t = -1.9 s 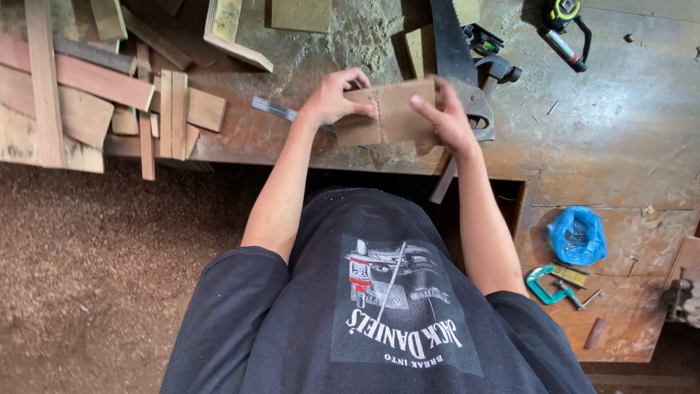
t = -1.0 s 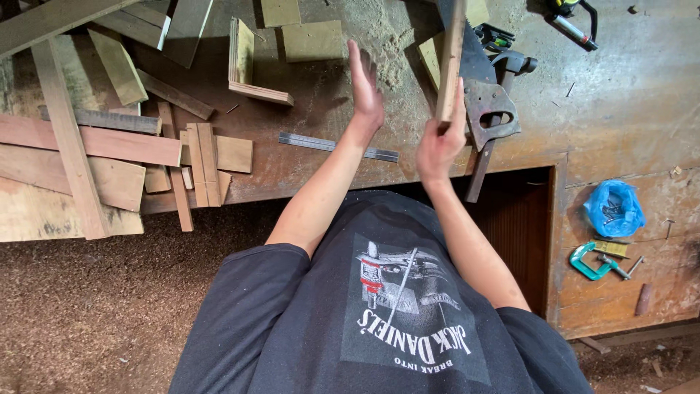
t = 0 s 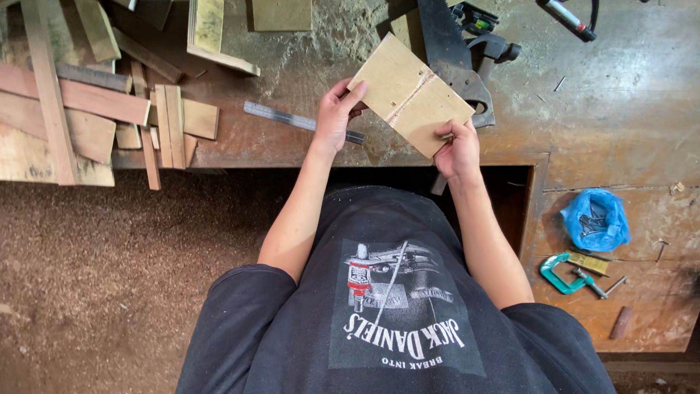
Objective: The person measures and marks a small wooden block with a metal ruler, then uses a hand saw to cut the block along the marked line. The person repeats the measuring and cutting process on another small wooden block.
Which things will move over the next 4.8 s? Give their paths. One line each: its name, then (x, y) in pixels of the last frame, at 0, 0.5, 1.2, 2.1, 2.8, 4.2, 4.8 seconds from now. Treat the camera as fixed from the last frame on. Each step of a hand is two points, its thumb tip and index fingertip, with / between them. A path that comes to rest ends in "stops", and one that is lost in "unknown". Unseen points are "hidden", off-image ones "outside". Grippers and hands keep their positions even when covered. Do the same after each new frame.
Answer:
small wooden board with a saw groove: (410, 96) (426, 97) (409, 86) (375, 100) (382, 90) (387, 76) (389, 74)
hand saw: (447, 49) (447, 49) (447, 49) (447, 49) (447, 49) (462, 57) (406, 87)
left hand: (361, 85)/(364, 77) (385, 100)/(374, 84) (357, 87)/(357, 67) (313, 51)/(352, 69) (349, 92)/(346, 72) (355, 116)/(364, 89) (390, 109)/(363, 49)
right hand: (442, 129)/(449, 103) (459, 126)/(468, 99) (442, 122)/(456, 95) (397, 131)/(403, 117) (414, 108)/(434, 93) (468, 102)/(475, 104) (428, 141)/(430, 160)

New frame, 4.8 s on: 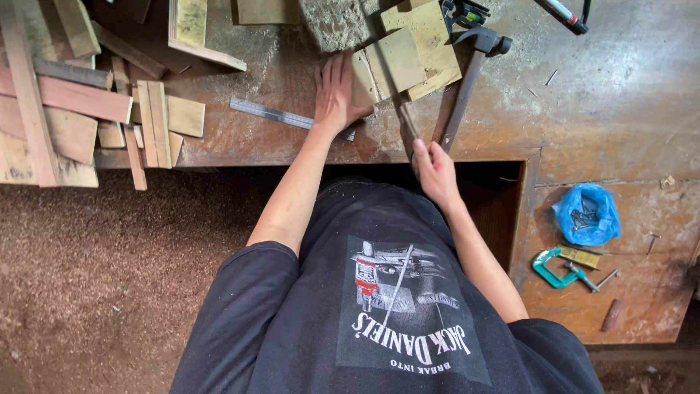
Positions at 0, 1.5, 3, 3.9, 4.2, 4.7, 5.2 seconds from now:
small wooden board with a saw groove: (375, 72) (372, 71) (371, 64) (371, 60) (375, 57) (372, 68) (370, 66)
hand saw: (394, 88) (377, 116) (380, 113) (383, 109) (386, 109) (385, 118) (380, 111)
left hand: (378, 109)/(347, 46) (342, 96)/(346, 51) (335, 83)/(342, 45) (336, 79)/(341, 34) (342, 88)/(340, 39) (343, 91)/(343, 44) (364, 102)/(340, 44)
right hand: (418, 144)/(420, 163) (397, 175)/(403, 194) (399, 173)/(407, 194) (409, 169)/(409, 188) (407, 166)/(409, 185) (410, 173)/(414, 193) (405, 160)/(408, 179)

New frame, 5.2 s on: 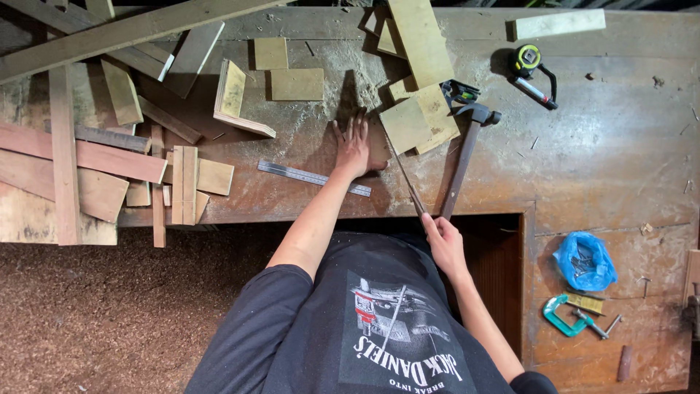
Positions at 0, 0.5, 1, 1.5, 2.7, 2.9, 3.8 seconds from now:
hand saw: (402, 172) (398, 165) (397, 156) (393, 151) (397, 164) (401, 170) (404, 176)
left hand: (381, 164)/(362, 117) (381, 164)/(366, 118) (380, 156)/(364, 109) (375, 165)/(362, 116) (371, 159)/(366, 114) (381, 168)/(364, 119) (369, 155)/(361, 111)
right hand: (426, 215)/(428, 233) (423, 213)/(426, 233) (420, 203)/(423, 222) (412, 193)/(416, 211) (421, 216)/(424, 235) (424, 218)/(427, 237) (426, 225)/(430, 245)

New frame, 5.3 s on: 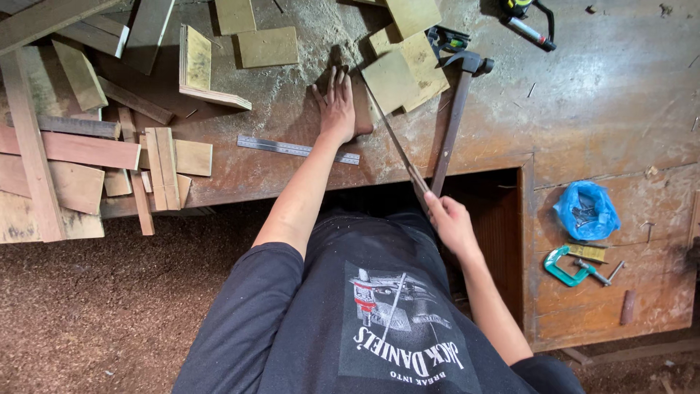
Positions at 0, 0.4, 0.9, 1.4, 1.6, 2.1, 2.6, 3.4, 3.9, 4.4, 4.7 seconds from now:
small wooden board with a saw groove: (371, 93) (373, 88) (374, 84) (375, 82) (374, 78) (379, 87) (376, 77) stops
hand saw: (396, 140) (405, 147) (396, 132) (401, 130) (398, 121) (393, 119) (390, 111) (391, 116) (390, 114) (389, 112) (400, 142)
left hand: (342, 116)/(344, 72) (344, 108)/(343, 67) (355, 114)/(346, 65) (359, 117)/(347, 62) (370, 116)/(345, 63) (361, 120)/(349, 70) (372, 116)/(348, 65) (372, 116)/(349, 67) (373, 120)/(351, 63) (376, 119)/(348, 65) (364, 112)/(346, 60)
right hand: (430, 196)/(431, 218) (437, 198)/(440, 217) (422, 182)/(425, 201) (424, 176)/(427, 197) (422, 171)/(427, 191) (416, 163)/(421, 184) (413, 159)/(419, 179) (415, 160)/(421, 182) (415, 160)/(421, 182) (413, 156)/(419, 178) (425, 192)/(430, 214)

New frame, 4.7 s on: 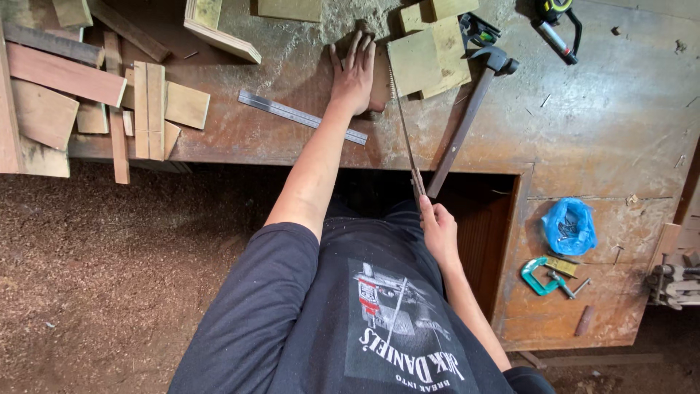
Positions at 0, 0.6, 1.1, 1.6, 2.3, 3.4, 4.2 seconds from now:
small wooden board with a saw groove: (392, 70) (392, 64) (391, 68) (393, 68) (384, 69) (310, 156) (321, 146)
hand saw: (408, 142) (411, 137) (412, 144) (413, 148) (413, 140) (350, 166) (374, 125)
left hand: (373, 101)/(369, 41) (378, 104)/(366, 43) (373, 96)/(367, 37) (368, 87)/(369, 28) (368, 95)/(356, 43) (332, 180)/(279, 163) (311, 157)/(310, 152)
right hand: (423, 199)/(422, 220) (425, 194)/(425, 215) (424, 209)/(428, 216) (418, 228)/(427, 216) (443, 210)/(442, 216) (430, 217)/(430, 202) (436, 187)/(432, 180)

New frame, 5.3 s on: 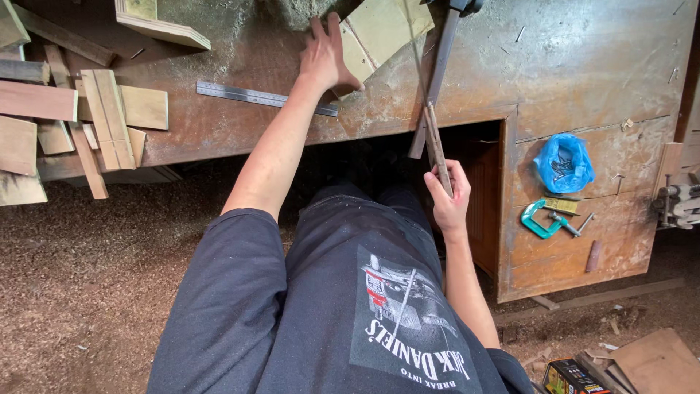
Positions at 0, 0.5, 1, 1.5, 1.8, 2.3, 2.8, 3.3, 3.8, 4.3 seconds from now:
small wooden board with a saw groove: (370, 42) (361, 32) (360, 29) (354, 26) (356, 26) (357, 24) (357, 22) (356, 19) (354, 14) (350, 22)
hand saw: (423, 90) (379, 88) (369, 72) (371, 75) (363, 53) (366, 58) (363, 57) (364, 55) (378, 84) (385, 98)
left hand: (359, 87)/(329, 16) (351, 78)/(319, 11) (317, 58)/(320, 3) (326, 62)/(318, 7) (343, 73)/(318, 12) (337, 67)/(320, 6) (319, 55)/outside (344, 66)/(318, 6) (318, 48)/outside (354, 71)/outside
right hand: (427, 176)/(432, 174) (399, 157)/(403, 156) (387, 140)/(390, 142) (392, 143)/(395, 151) (386, 115)/(390, 128) (401, 114)/(395, 133) (396, 116)/(392, 134) (394, 116)/(392, 135) (410, 146)/(403, 161) (425, 172)/(418, 178)

